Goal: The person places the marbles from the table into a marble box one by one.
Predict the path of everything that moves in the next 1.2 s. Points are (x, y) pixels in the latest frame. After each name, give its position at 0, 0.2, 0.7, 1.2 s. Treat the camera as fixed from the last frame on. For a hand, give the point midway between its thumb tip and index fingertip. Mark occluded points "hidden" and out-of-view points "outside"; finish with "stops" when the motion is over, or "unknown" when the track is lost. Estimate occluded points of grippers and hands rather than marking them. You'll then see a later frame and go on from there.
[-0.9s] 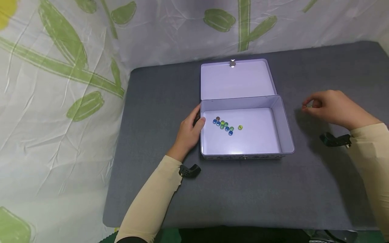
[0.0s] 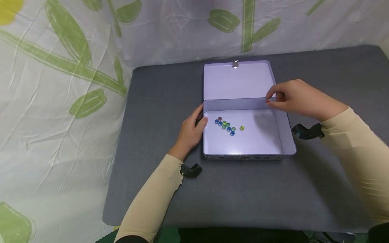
red glass marble: (268, 103) (259, 103) (241, 107) (226, 110)
right hand: (264, 104) (255, 106) (237, 111) (223, 114)

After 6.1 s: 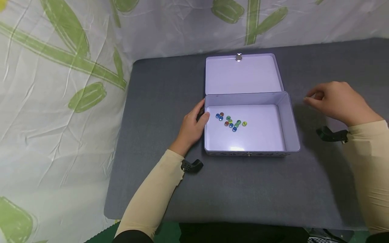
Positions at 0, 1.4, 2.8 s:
right hand: (301, 99) (250, 100) (243, 108)

